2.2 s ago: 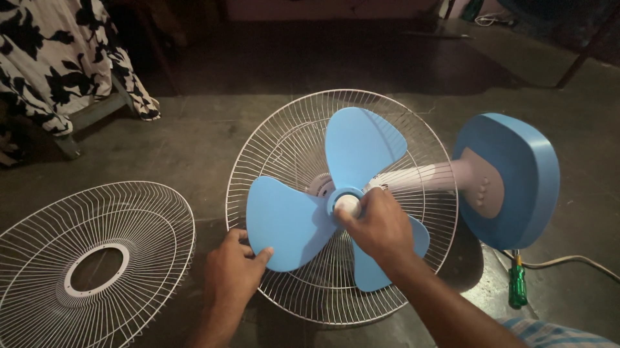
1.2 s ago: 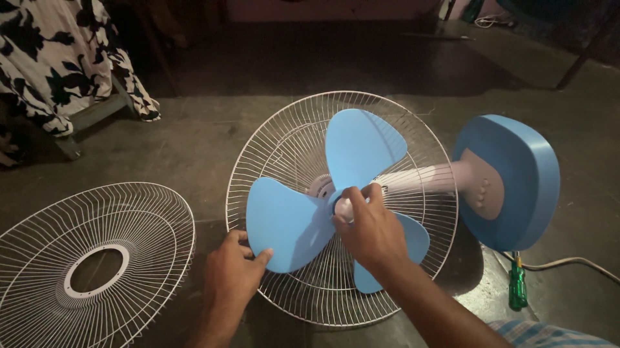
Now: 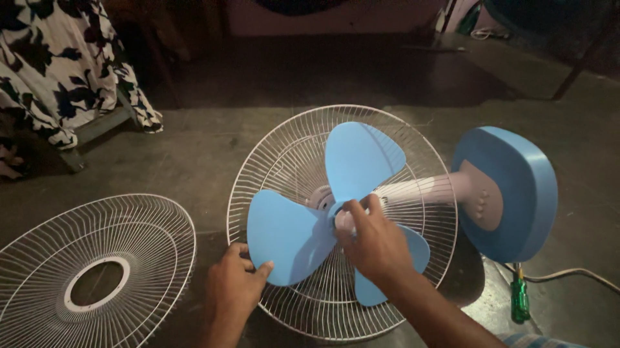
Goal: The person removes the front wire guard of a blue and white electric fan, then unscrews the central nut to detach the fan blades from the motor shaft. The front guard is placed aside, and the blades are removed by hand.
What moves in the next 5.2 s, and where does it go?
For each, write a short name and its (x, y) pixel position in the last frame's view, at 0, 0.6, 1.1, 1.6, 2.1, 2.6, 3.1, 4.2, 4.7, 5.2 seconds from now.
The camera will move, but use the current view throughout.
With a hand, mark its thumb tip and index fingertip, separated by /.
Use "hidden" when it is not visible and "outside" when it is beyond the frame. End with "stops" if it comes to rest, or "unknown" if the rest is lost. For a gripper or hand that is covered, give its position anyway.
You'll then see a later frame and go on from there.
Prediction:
right hand: (337, 230)/(347, 209) (336, 222)/(367, 221) (342, 234)/(354, 211) (338, 225)/(364, 225) (340, 219)/(363, 245) (337, 232)/(353, 211) (336, 224)/(363, 223) (337, 223)/(363, 217) (339, 216)/(362, 239) (336, 226)/(354, 207)

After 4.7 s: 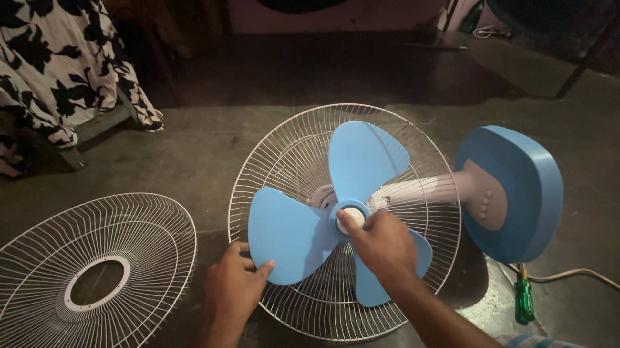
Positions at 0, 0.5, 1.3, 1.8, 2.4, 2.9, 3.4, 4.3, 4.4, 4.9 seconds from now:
right hand: (340, 218)/(364, 240) (337, 227)/(355, 209) (338, 224)/(365, 225) stops

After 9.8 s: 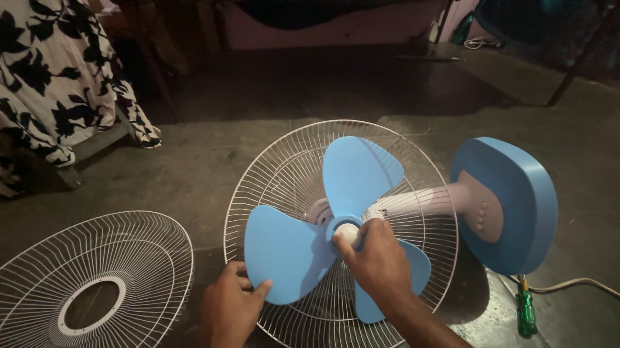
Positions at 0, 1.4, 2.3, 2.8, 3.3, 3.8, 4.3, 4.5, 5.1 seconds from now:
right hand: (334, 240)/(364, 240) (335, 243)/(353, 223) (336, 243)/(361, 232) (335, 245)/(360, 233) (335, 242)/(360, 235) (335, 241)/(362, 241) (334, 241)/(361, 241) (335, 242)/(361, 241) (338, 244)/(362, 235)

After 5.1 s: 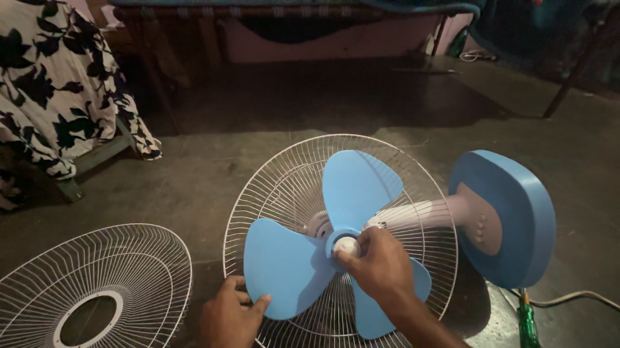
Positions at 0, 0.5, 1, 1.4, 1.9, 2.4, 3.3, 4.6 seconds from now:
right hand: (337, 256)/(362, 248) (334, 265)/(348, 233) (336, 267)/(349, 234) (337, 267)/(351, 235) (337, 260)/(354, 239) (338, 258)/(359, 244) (336, 264)/(353, 238) (330, 256)/(355, 240)

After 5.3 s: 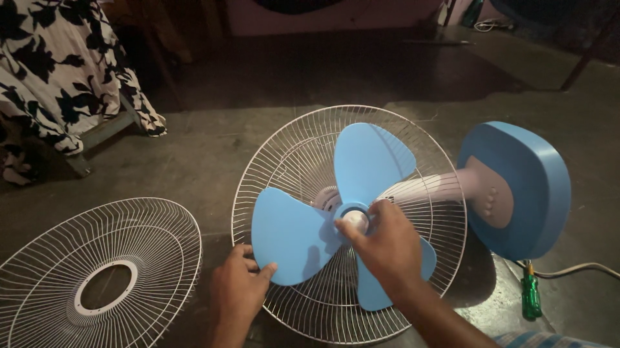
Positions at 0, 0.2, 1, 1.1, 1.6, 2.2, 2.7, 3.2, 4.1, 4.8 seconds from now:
right hand: (339, 228)/(369, 219) (337, 233)/(358, 209) (350, 216)/(368, 246) (350, 214)/(370, 240) (341, 235)/(367, 220) (343, 230)/(368, 230) (337, 234)/(361, 214) (346, 221)/(367, 240) (343, 222)/(367, 240) (341, 233)/(361, 216)

